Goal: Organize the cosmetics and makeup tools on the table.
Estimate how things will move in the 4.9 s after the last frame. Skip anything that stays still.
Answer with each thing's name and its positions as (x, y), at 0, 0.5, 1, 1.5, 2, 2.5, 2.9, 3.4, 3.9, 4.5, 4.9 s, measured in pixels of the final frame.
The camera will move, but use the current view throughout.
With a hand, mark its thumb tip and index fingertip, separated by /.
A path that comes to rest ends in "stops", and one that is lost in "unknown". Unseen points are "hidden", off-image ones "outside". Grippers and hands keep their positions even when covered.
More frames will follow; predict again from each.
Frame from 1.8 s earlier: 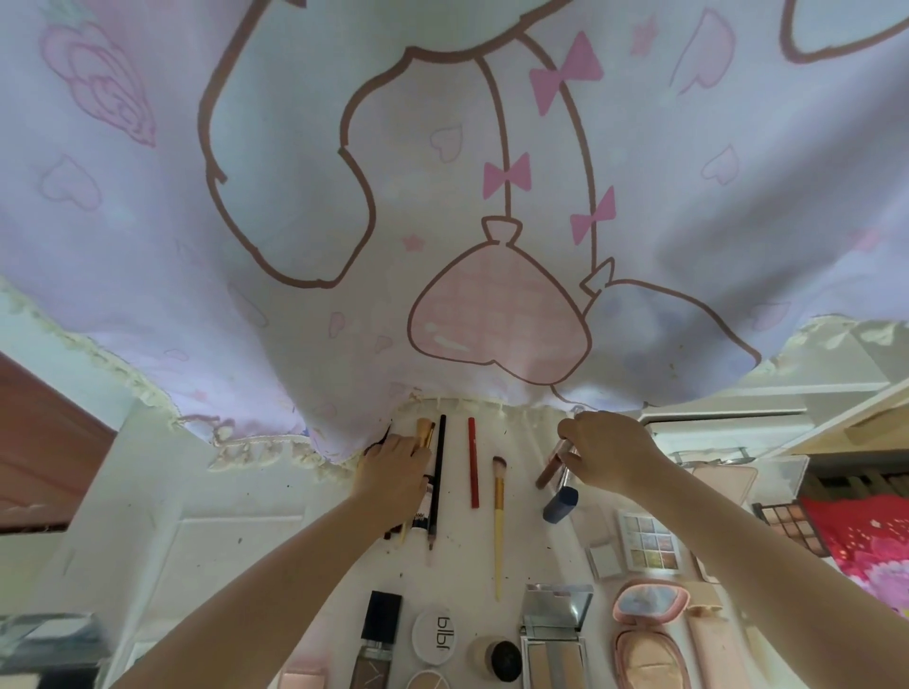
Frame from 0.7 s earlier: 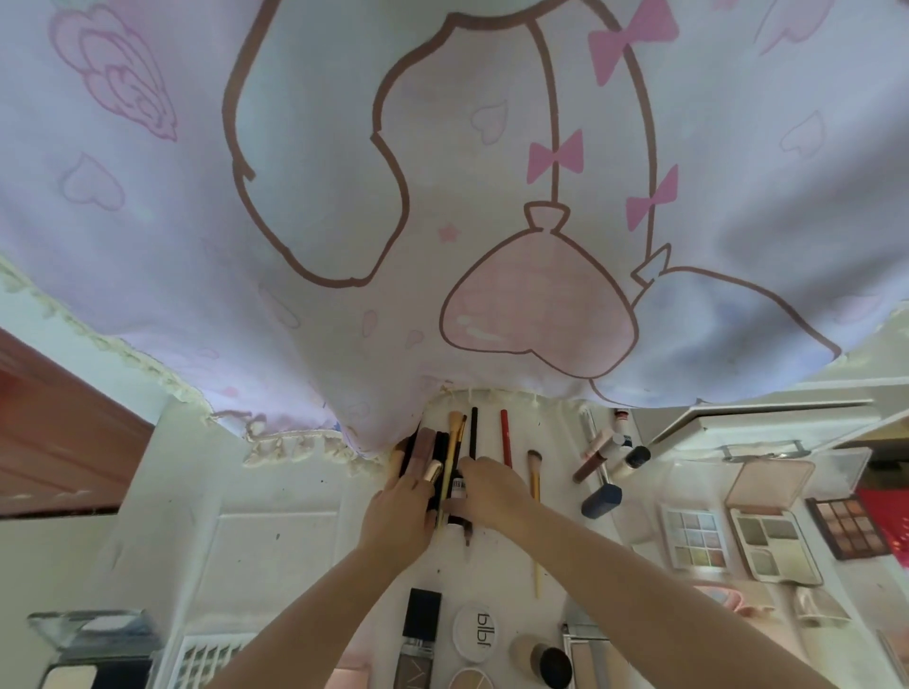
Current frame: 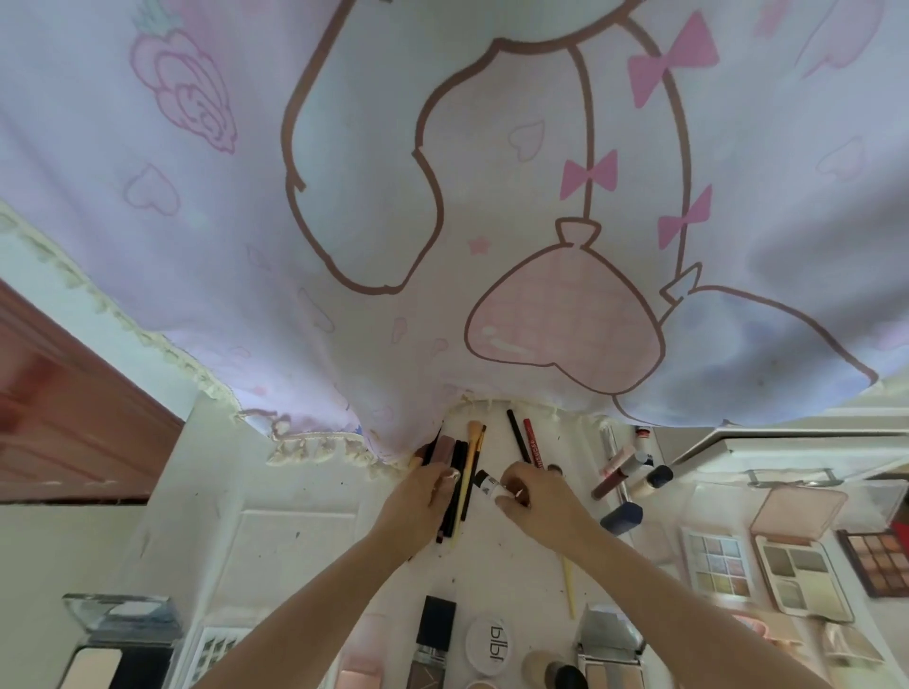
small pale pink bottle with black cap: (493, 487) (544, 462) (536, 436) (550, 464) (563, 472) (562, 470) (616, 544) (644, 564) stops
red eyeliner pen: (533, 443) (533, 443) (533, 443) (533, 443) (533, 443) (533, 443) (533, 443) (533, 443) (533, 443) (520, 452) (543, 473)
left hand: (451, 475)/(455, 468) (507, 416)/(521, 449) (547, 450)/(558, 454) (541, 459)/(551, 452) (544, 468)/(556, 483) (538, 468)/(554, 483) (606, 556)/(610, 538) (578, 533)/(580, 522) (478, 485)/(480, 473) (455, 489)/(458, 473) (520, 470)/(516, 447)
right hand: (495, 488)/(497, 482) (573, 422)/(557, 436) (572, 431)/(582, 455) (590, 431)/(579, 464) (582, 450)/(575, 465) (579, 476)/(578, 465) (625, 550)/(619, 537) (640, 549)/(645, 542) (560, 514)/(566, 506) (541, 482)/(532, 466) (560, 456)/(553, 462)

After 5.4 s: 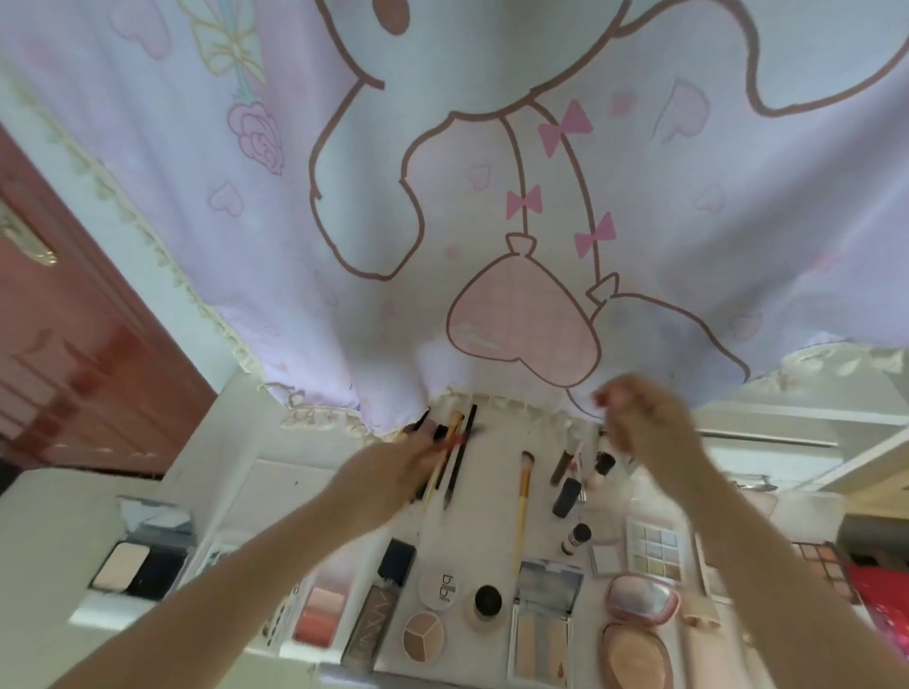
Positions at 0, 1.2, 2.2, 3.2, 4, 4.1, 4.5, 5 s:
red eyeliner pen: (447, 442) (423, 441) (473, 485) (471, 511) stops
long black eyebrow pencil: (460, 456) (460, 456) (460, 456) (459, 446) (428, 405) (426, 362) (479, 421) (459, 421)
left hand: (445, 451)/(452, 453) (422, 464)/(423, 471) (469, 499)/(462, 508) (441, 477)/(433, 477) (407, 375)/(423, 381) (430, 375)/(441, 382) (463, 412)/(461, 414) (439, 413)/(436, 412)
right hand: (605, 399)/(592, 414) (487, 438)/(482, 442) (499, 464)/(485, 471) (492, 441)/(479, 424) (488, 436)/(477, 446) (502, 420)/(485, 410) (497, 419)/(497, 414) (479, 420)/(483, 417)

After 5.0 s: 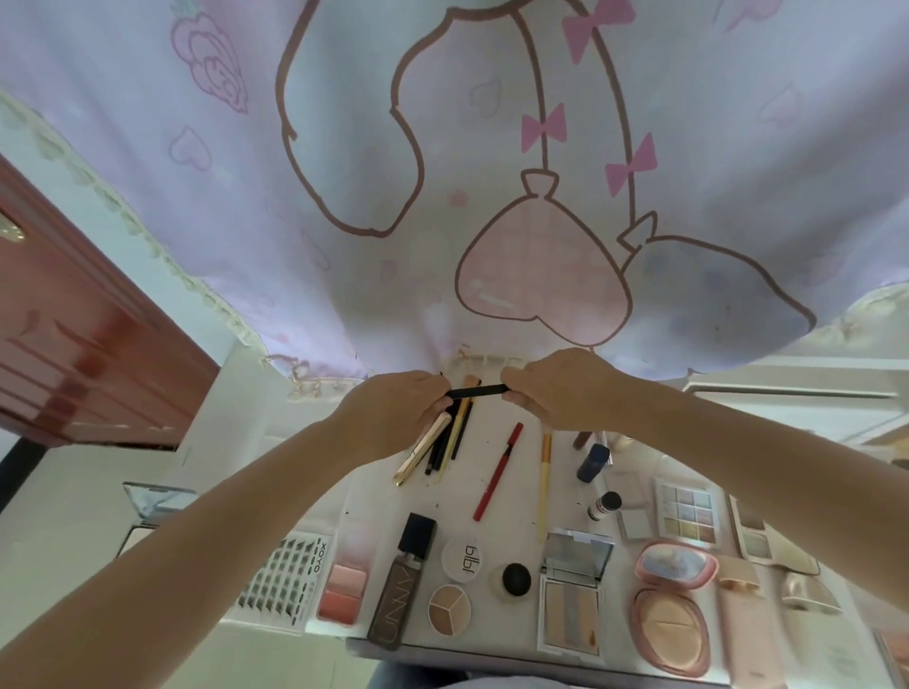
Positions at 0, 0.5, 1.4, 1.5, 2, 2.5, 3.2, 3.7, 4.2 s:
long black eyebrow pencil: (477, 391) (471, 404) (483, 445) (484, 447) (478, 487) stops
short thin black pencil: (462, 430) (462, 430) (459, 435) (459, 436) (458, 438) (473, 472) (478, 462) stops
short yellow makeup brush: (456, 432) (456, 432) (456, 432) (456, 432) (456, 432) (456, 432) (470, 452) (474, 428) (474, 428)
black eyeliner pen: (443, 440) (443, 440) (443, 440) (443, 440) (443, 440) (443, 440) (443, 440) (443, 440) (465, 404)
left hand: (454, 382)/(451, 380) (436, 410)/(437, 407) (465, 464)/(455, 470) (470, 465)/(458, 470) (437, 460)/(431, 463) (433, 463)/(427, 465) (423, 458)/(420, 455) (412, 456)/(408, 452) (411, 446)/(409, 430)
right hand: (498, 387)/(502, 382) (504, 393)/(496, 394) (511, 401)/(500, 415) (510, 403)/(497, 415) (498, 430)/(488, 428) (464, 436)/(461, 440) (507, 464)/(488, 449) (484, 463)/(470, 454) (456, 407)/(453, 408)

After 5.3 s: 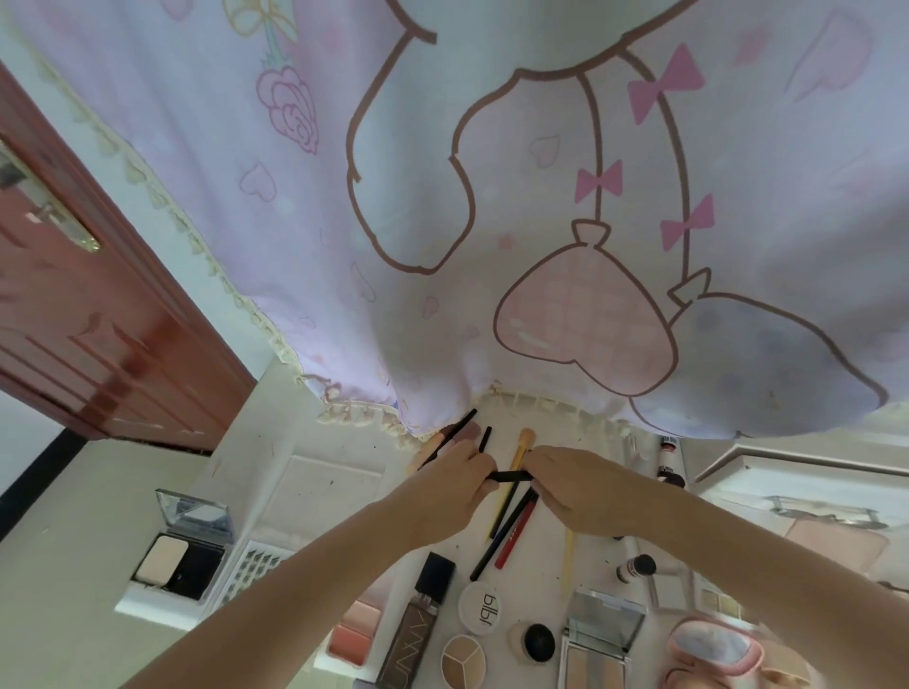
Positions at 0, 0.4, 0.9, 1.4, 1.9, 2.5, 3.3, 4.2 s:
black eyeliner pen: (510, 476) (513, 473) (493, 423) (487, 431) (497, 478) (497, 463) (487, 491) (487, 491)
left hand: (504, 485)/(483, 493) (498, 494)/(488, 517) (475, 419)/(485, 419) (486, 436)/(498, 445) (481, 498)/(492, 480) (480, 491)/(482, 496) (448, 474)/(450, 473) (475, 453)/(460, 454)
right hand: (523, 476)/(519, 476) (509, 480)/(523, 471) (527, 457)/(524, 478) (538, 447)/(525, 450) (523, 458)/(513, 463) (525, 432)/(509, 445) (506, 442)/(500, 442) (510, 456)/(514, 471)

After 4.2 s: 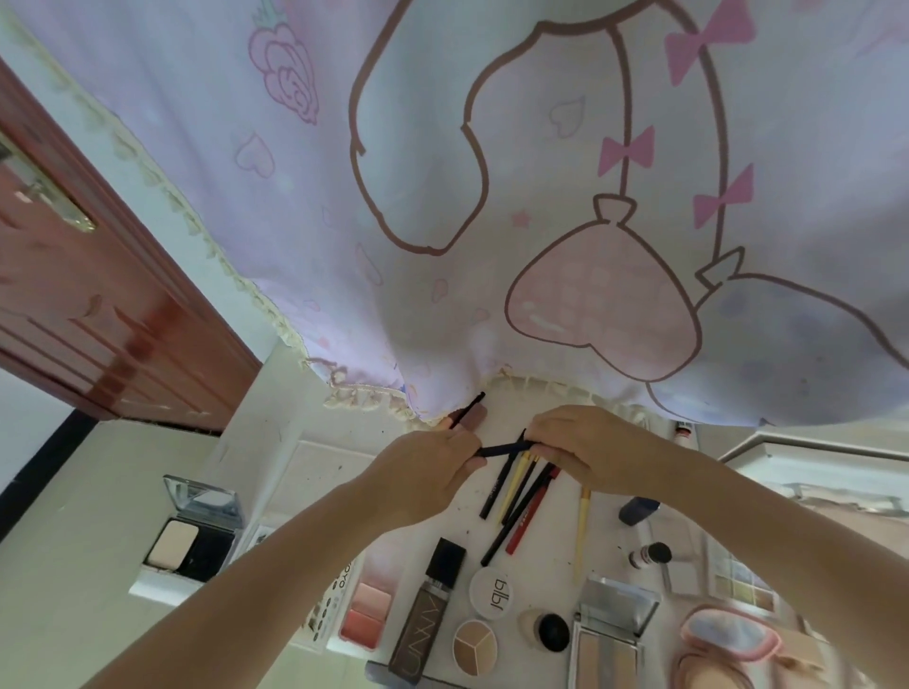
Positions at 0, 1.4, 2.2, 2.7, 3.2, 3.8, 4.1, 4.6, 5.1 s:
slim black makeup brush: (503, 449) (478, 442) (486, 445) (478, 473) stops
gold mascara tube: (439, 462) (439, 462) (439, 462) (450, 454) (446, 432) (434, 282) (431, 217) (451, 174) (464, 174)
left hand: (488, 443)/(473, 443) (443, 478)/(444, 476) (462, 471)/(454, 470) (455, 466)/(439, 461) (426, 436)/(426, 438) (419, 285)/(397, 308) (411, 226)/(392, 247) (428, 183)/(416, 203) (430, 171)/(437, 160)
right hand: (525, 446)/(529, 461) (503, 421)/(493, 422) (509, 423)/(497, 423) (489, 429)/(476, 424) (465, 417)/(461, 428) (468, 241)/(449, 241) (484, 219)/(451, 204) (498, 163)/(472, 145) (499, 173)/(484, 135)

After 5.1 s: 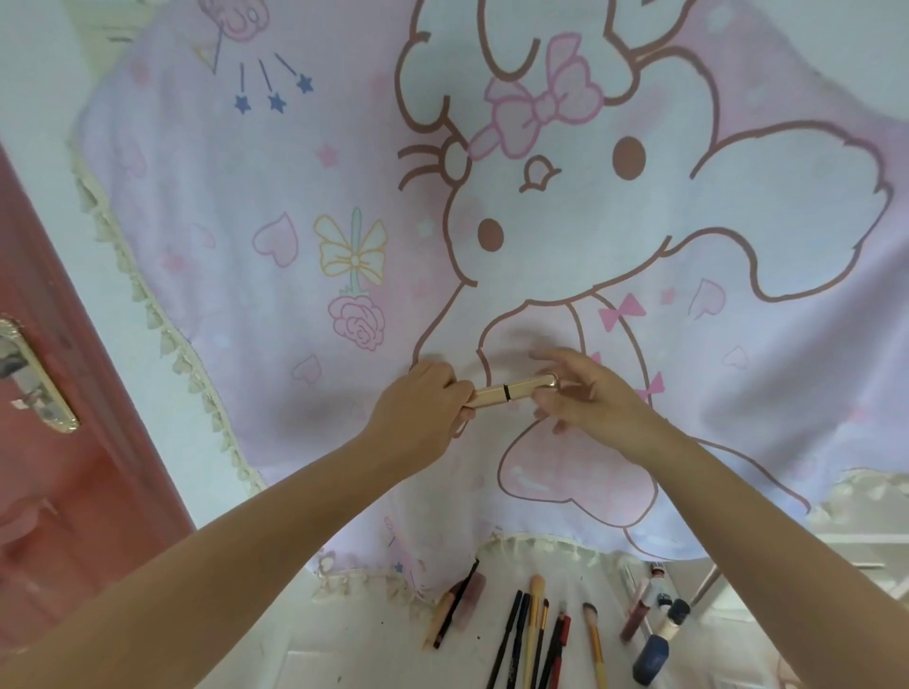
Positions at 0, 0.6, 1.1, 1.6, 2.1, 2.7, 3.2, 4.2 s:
gold mascara tube: (506, 392) (494, 435) (492, 458) (487, 498) (489, 517) (485, 557) (482, 608) (478, 643)
left hand: (478, 389)/(471, 378) (474, 422)/(471, 400) (470, 458)/(468, 437) (465, 506)/(457, 491) (467, 529)/(450, 527) (462, 585)/(454, 603) (477, 644)/(460, 651) (401, 638)/(393, 656)
right hand: (528, 391)/(520, 371) (512, 417)/(512, 441) (512, 449)/(506, 456) (515, 497)/(504, 484) (519, 515)/(507, 504) (516, 548)/(499, 542) (493, 578)/(489, 572) (501, 655)/(473, 632)

